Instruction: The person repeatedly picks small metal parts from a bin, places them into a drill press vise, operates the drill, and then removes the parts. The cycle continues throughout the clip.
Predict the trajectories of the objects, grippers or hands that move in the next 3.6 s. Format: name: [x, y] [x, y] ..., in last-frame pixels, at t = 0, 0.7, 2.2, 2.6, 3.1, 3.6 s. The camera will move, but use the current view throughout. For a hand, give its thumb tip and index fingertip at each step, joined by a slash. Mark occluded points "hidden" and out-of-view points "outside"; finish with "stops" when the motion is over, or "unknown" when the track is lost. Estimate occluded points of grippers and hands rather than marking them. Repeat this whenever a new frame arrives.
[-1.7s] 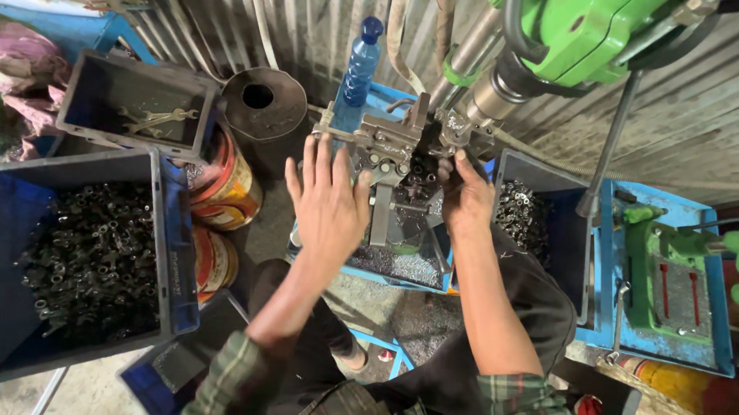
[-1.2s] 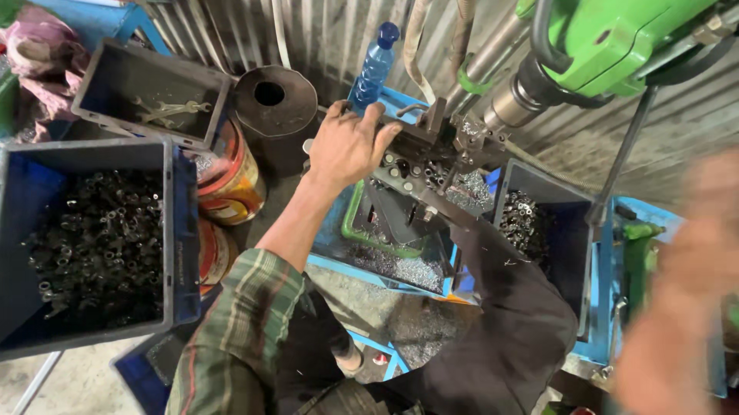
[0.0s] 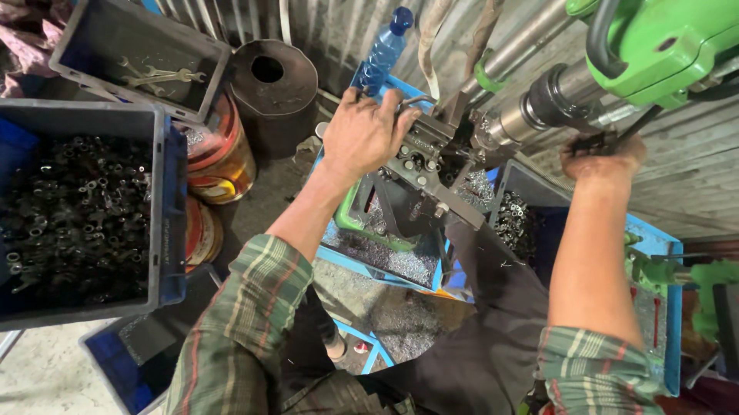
silver vise clamp lever: [361, 148] [361, 148] [357, 194] stops
drill press feed handle: [635, 126] [636, 124] [658, 158] stops
left hand: [415, 113]/[395, 103] [416, 109]/[395, 100] [352, 167]/[345, 161] [400, 187]/[427, 174] [428, 160]/[450, 156] [221, 227]/[234, 234]
right hand: [630, 126]/[611, 124] [654, 110]/[625, 97] [568, 147]/[564, 150] [469, 193]/[478, 176] [458, 186]/[459, 168] [451, 191]/[453, 180]

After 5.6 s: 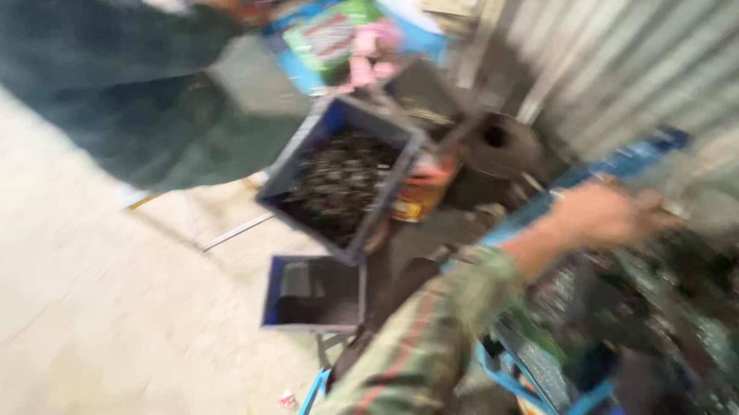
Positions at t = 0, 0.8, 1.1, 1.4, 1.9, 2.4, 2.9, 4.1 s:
silver vise clamp lever: hidden hidden hidden hidden [567, 218] [570, 218] [573, 216] [540, 252]
left hand: [671, 223]/[657, 207] [699, 209]/[706, 144] [694, 205]/[713, 142] [694, 209]/[690, 166] [648, 210]/[621, 197] [646, 210]/[622, 197] [645, 210]/[623, 197] [520, 258]/[551, 282]
right hand: [654, 257]/[667, 257] [595, 164]/[590, 169] [628, 101]/[614, 110] outside outside outside outside [733, 356]/[734, 360]

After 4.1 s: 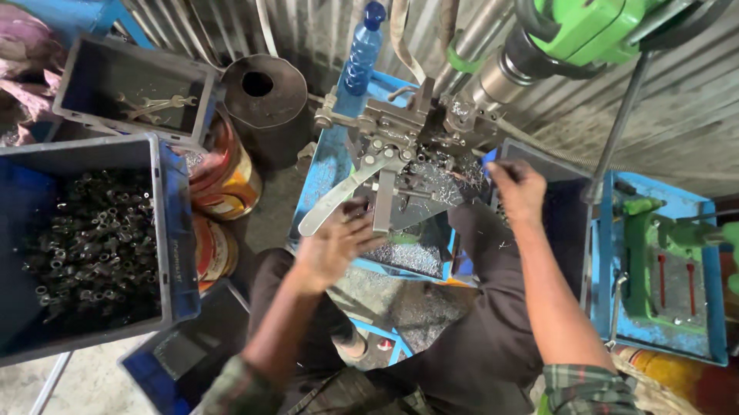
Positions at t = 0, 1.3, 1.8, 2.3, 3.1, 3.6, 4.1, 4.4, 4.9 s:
silver vise clamp lever: [337, 195] [337, 195] [321, 164] [330, 141] [340, 141] stops
drill press feed handle: [617, 127] [617, 127] [617, 127] [617, 127] [628, 84] [650, 76] [643, 80] [632, 82] [626, 79]
left hand: [329, 202]/[365, 200] [153, 233]/[138, 240] [369, 123]/[354, 97] [371, 103]/[356, 90] [386, 100]/[362, 97] [389, 97]/[363, 96] stops
right hand: [493, 166]/[495, 167] [455, 165]/[464, 151] [466, 163]/[478, 151] [692, 84]/[707, 78] [643, 77]/[608, 83] [665, 64]/[629, 72] [670, 53]/[634, 53] [668, 47]/[634, 46] [669, 42]/[639, 40]

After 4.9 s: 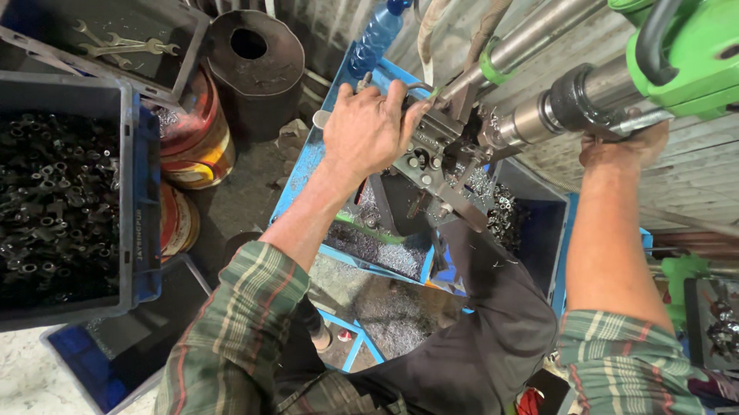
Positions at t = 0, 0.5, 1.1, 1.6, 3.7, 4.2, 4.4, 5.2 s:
silver vise clamp lever: [363, 139] [365, 138] [352, 196] [342, 195] [371, 147] [368, 144] stops
drill press feed handle: [630, 134] [641, 150] [656, 172] [656, 172] hidden [662, 124] [663, 125] [651, 130]
left hand: [424, 107]/[397, 99] [427, 104]/[398, 97] [331, 181]/[373, 202] [432, 169]/[452, 158] [431, 109]/[397, 103] [433, 106]/[398, 100] stops
right hand: [665, 105]/[639, 96] [715, 61]/[676, 56] [540, 158]/[539, 162] [449, 186]/[464, 167] unknown

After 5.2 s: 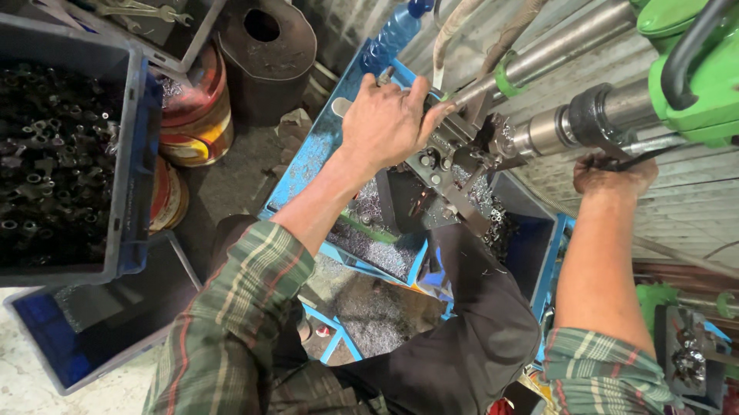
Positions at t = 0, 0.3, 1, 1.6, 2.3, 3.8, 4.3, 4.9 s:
silver vise clamp lever: [381, 134] [383, 133] [383, 127] [383, 193] [428, 168] [428, 168] [393, 196] [392, 134]
drill press feed handle: [641, 159] [639, 159] [645, 176] [653, 196] [653, 196] [653, 196] [653, 196] [694, 211]
left hand: [447, 109]/[416, 95] [448, 109]/[418, 95] [448, 108]/[417, 94] [361, 172]/[371, 168] [424, 172]/[447, 167] [112, 193]/[74, 194] [326, 187]/[315, 159] [435, 118]/[415, 94]
right hand: [647, 143]/[627, 135] [653, 145]/[628, 132] [690, 104]/[664, 85] [576, 163]/[559, 174] [461, 181]/[460, 163] [473, 172]/[486, 162] unknown

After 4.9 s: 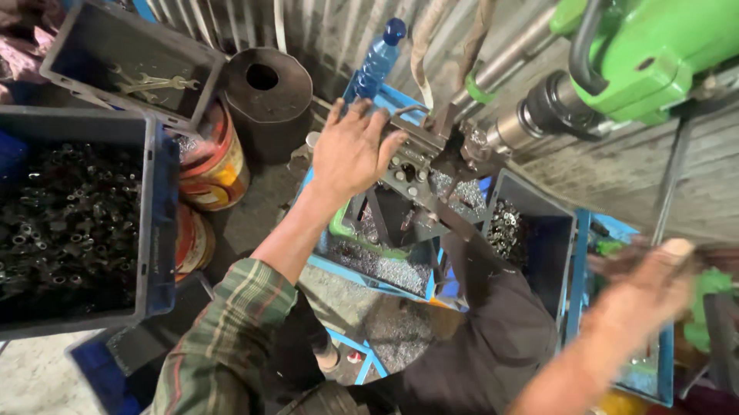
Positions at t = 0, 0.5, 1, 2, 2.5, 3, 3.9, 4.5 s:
silver vise clamp lever: [353, 158] [349, 157] [350, 157] [352, 154] [355, 153] [346, 209] [339, 208] [339, 208]
drill press feed handle: [670, 184] [635, 141] [628, 141] [610, 141] [621, 159] [633, 180] stops
handful of small dark metal parts: hidden hidden hidden hidden hidden hidden [510, 200] [490, 197]
left hand: [403, 136]/[383, 118] [403, 133]/[383, 111] [405, 133]/[384, 116] [404, 131]/[385, 112] [405, 130]/[383, 113] [327, 189]/[361, 221] [427, 178]/[450, 182] [120, 227]/[120, 240]
right hand: [684, 250]/[649, 246] [625, 140]/[604, 139] [635, 132]/[612, 124] [652, 117]/[622, 96] [695, 75]/[658, 61] [533, 174]/[533, 180] [535, 200]/[519, 203] [478, 194]/[478, 181]

